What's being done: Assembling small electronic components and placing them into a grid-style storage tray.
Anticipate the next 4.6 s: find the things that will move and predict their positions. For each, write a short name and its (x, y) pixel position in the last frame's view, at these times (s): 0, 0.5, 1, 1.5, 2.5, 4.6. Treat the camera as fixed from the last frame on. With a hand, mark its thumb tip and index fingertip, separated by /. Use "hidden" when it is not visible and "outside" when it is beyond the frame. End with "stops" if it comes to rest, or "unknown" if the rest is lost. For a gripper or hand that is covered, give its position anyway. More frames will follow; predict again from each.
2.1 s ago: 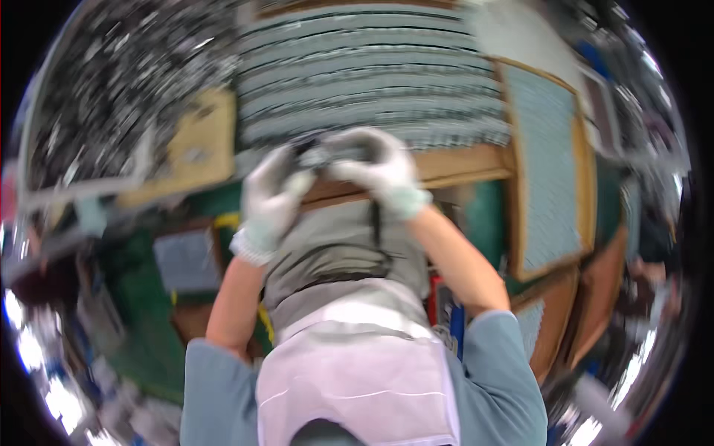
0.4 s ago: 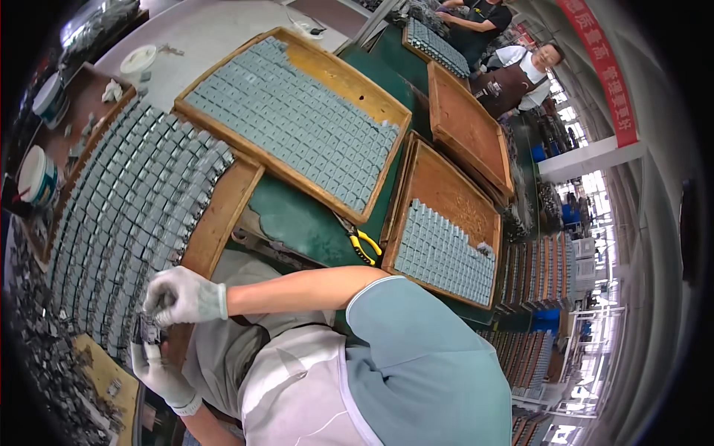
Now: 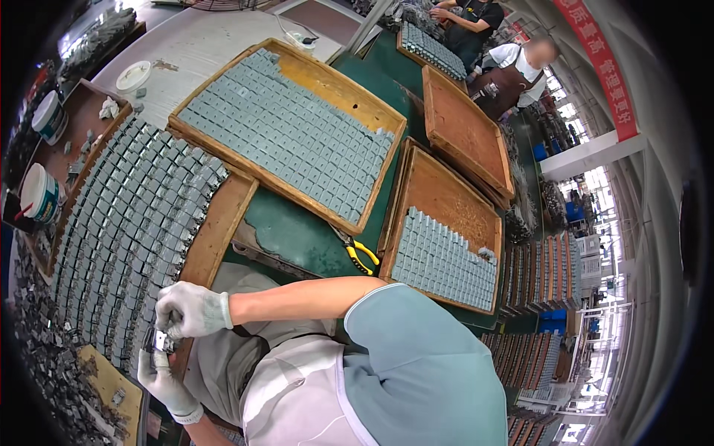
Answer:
metal bracket with gray insert: (163, 341) (171, 358) (186, 300) (222, 281) (227, 298) (292, 248)
left hand: (154, 347)/(153, 340) (163, 360)/(162, 347) (187, 320)/(183, 317) (239, 289)/(229, 272) (231, 309)/(226, 288) (284, 249)/(293, 234)
right hand: (175, 333)/(168, 328) (189, 360)/(174, 342) (209, 332)/(189, 278) (238, 288)/(209, 265) (290, 225)/(287, 211) (383, 268)/(377, 249)

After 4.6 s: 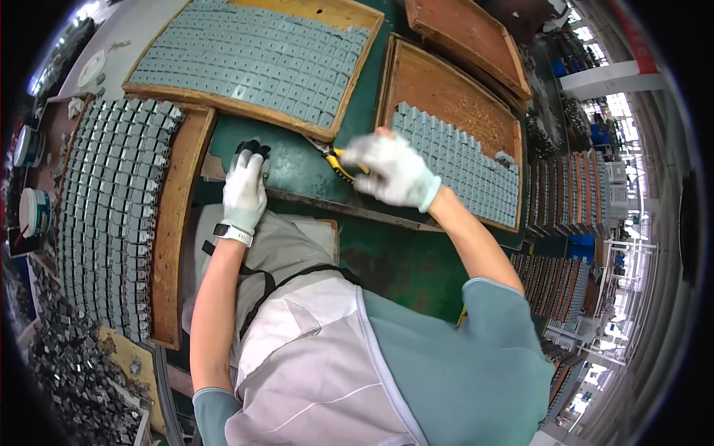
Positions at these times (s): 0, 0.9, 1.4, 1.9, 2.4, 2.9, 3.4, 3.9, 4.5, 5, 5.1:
half-filled wooden tray: (455, 136) (471, 138) (477, 143) (475, 138) (483, 116) (483, 133) (480, 137) (481, 139) (471, 138) (460, 130) (460, 130)
small screwdriver: hidden hidden hidden hidden hidden hidden hidden (395, 103) (394, 98) (333, 170) hidden
left hand: (256, 173)/(261, 154) (255, 173)/(260, 151) (246, 180)/(248, 155) (252, 172)/(253, 151) (260, 164)/(264, 141) (291, 189)/(297, 171) (426, 166)/(433, 158) (387, 127)/(396, 121) (395, 100)/(396, 93) (321, 193)/(324, 164) (323, 194)/(324, 170)
right hand: (372, 175)/(361, 154) (412, 196)/(405, 193) (363, 169)/(374, 131) (442, 197)/(434, 192) (493, 175)/(480, 166) (476, 182)/(468, 174) (454, 201)/(448, 193) (443, 195)/(439, 188) (442, 189)/(418, 192) (336, 184)/(328, 167) (325, 174)/(312, 168)

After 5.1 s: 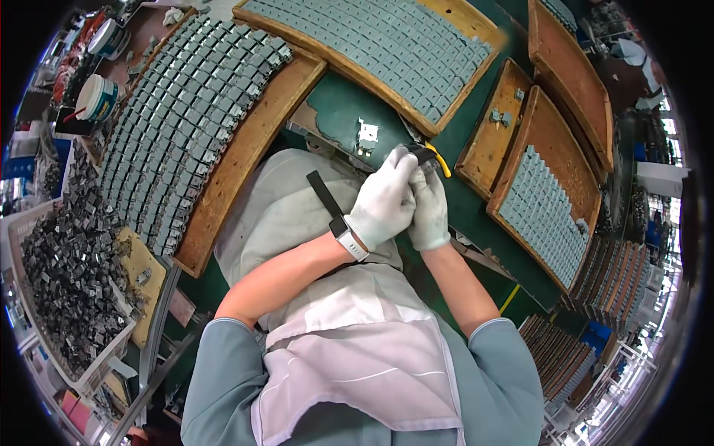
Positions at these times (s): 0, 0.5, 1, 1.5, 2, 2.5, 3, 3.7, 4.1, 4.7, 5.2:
metal bracket with gray insert: (367, 135) (361, 137) (321, 127) (300, 171) (251, 162) (253, 160) (259, 145) (255, 149) (260, 166) (235, 156) (240, 144)
small screwdriver: hidden hidden hidden (326, 155) (283, 155) (289, 144) (296, 135) (290, 116) hidden hidden hidden
left hand: (409, 183)/(420, 160) (360, 142)/(368, 119) (331, 154)/(320, 99) (313, 204)/(302, 136) (251, 189)/(267, 126) (232, 173)/(275, 137) (233, 147)/(271, 130) (231, 162)/(266, 118) (268, 191)/(260, 136) (209, 171)/(251, 128) (215, 151)/(251, 126)
right hand: (418, 165)/(405, 154) (361, 216)/(357, 211) (370, 244)/(356, 238) (324, 159)/(319, 143) (311, 154)/(293, 141) (307, 156)/(283, 148) (308, 143)/(290, 132) (302, 122)/(285, 104) (294, 144)/(273, 140) (302, 146)/(266, 143) (291, 140)/(271, 136)

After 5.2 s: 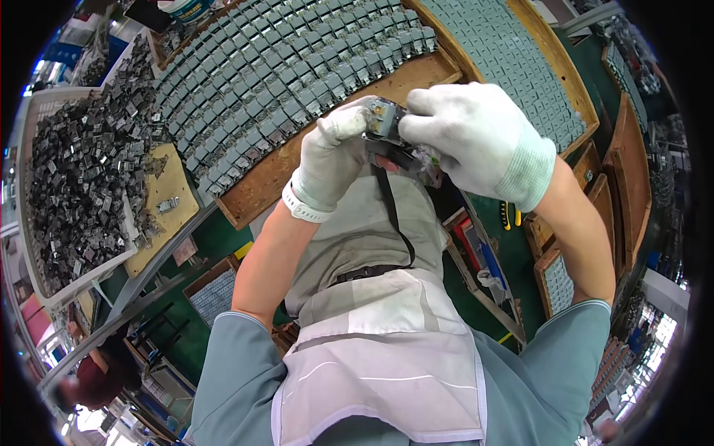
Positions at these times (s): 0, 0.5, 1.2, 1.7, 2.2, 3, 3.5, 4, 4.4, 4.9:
metal bracket with gray insert: (385, 120) (388, 114) (364, 142) (311, 138) (341, 130) (224, 209) stops
square metal bracket: (167, 205) (167, 205) (167, 205) (167, 205) (167, 205) hidden hidden (164, 188) (161, 179) (288, 136)
gray plastic block: hidden hidden hidden hidden hidden hidden (577, 120) (529, 111) (459, 106) (316, 122)
left hand: (350, 112)/(393, 107) (352, 114)/(393, 101) (362, 163)/(355, 112) (311, 174)/(301, 139) (201, 217)/(190, 203) (170, 212)/(158, 200) (161, 204)/(150, 200) (175, 188)/(159, 187) (165, 191)/(152, 173) (274, 156)/(255, 127)
right hand: (435, 143)/(421, 130) (445, 133)/(427, 115) (551, 198)/(558, 186) (311, 177)/(314, 127) (352, 151)/(338, 105) (278, 196)/(250, 161) (581, 114)/(575, 103) (569, 112)/(567, 105) (532, 38)/(528, 25) (306, 120)/(301, 103)

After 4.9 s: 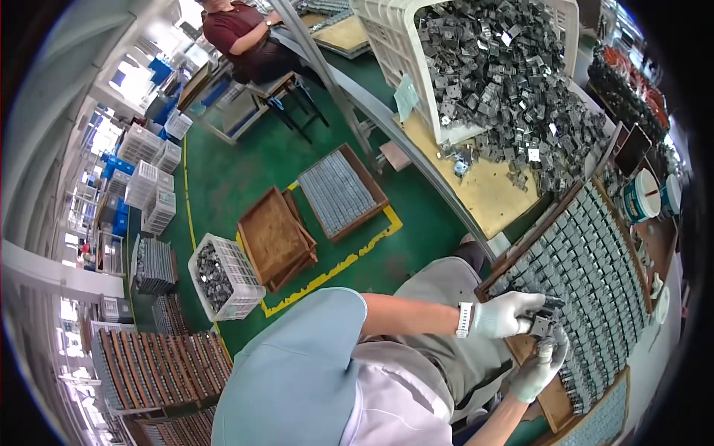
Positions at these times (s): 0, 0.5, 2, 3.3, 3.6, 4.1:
square metal bracket: (541, 326) (520, 304) (507, 312) (507, 279) stops
gray plastic block: (547, 345) (533, 316) (518, 313) hidden hidden hidden
left hand: (534, 325)/(555, 308) (508, 305)/(522, 299) (490, 314)/(504, 307) (480, 171)/(490, 156) (472, 148)/(479, 130) (516, 147)/(521, 138)
right hand: (551, 341)/(559, 328) (531, 329)/(537, 309) (492, 337)/(528, 311) outside outside outside

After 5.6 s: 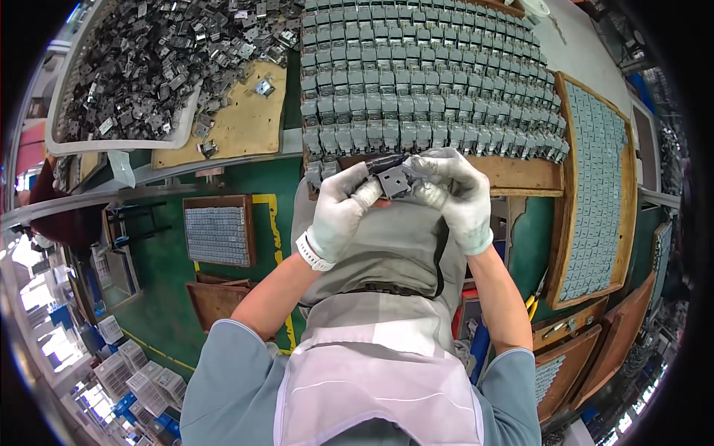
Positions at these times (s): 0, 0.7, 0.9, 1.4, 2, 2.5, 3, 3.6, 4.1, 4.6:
square metal bracket: (393, 182) (395, 180) (398, 188) (401, 193) (377, 190) (367, 175) (349, 173) stops
square metal bracket: (207, 148) (207, 148) (207, 148) (207, 148) (207, 148) (207, 148) (224, 127) (249, 101) (326, 178) (383, 192)
gray plastic block: (415, 171) (417, 178) (420, 180) (418, 193) (387, 181) hidden hidden hidden hidden hidden
gray plastic block: hidden hidden hidden hidden hidden hidden hidden hidden (572, 215) (408, 181)
left hand: (378, 181)/(389, 165) (378, 178)/(390, 166) (380, 183)/(390, 170) (381, 193)/(391, 185) (360, 201)/(361, 191) (225, 140)/(210, 138) (236, 118)/(218, 107) (256, 103)/(246, 90) (334, 166)/(341, 138) (370, 185)/(386, 168)
right hand: (420, 189)/(419, 160) (420, 196)/(423, 176) (421, 197)/(425, 179) (410, 216)/(427, 200) (376, 227)/(398, 164) (374, 187)/(363, 152) (609, 230)/(617, 221) (609, 289)/(616, 277) (573, 225)/(579, 203) (410, 202)/(410, 170)

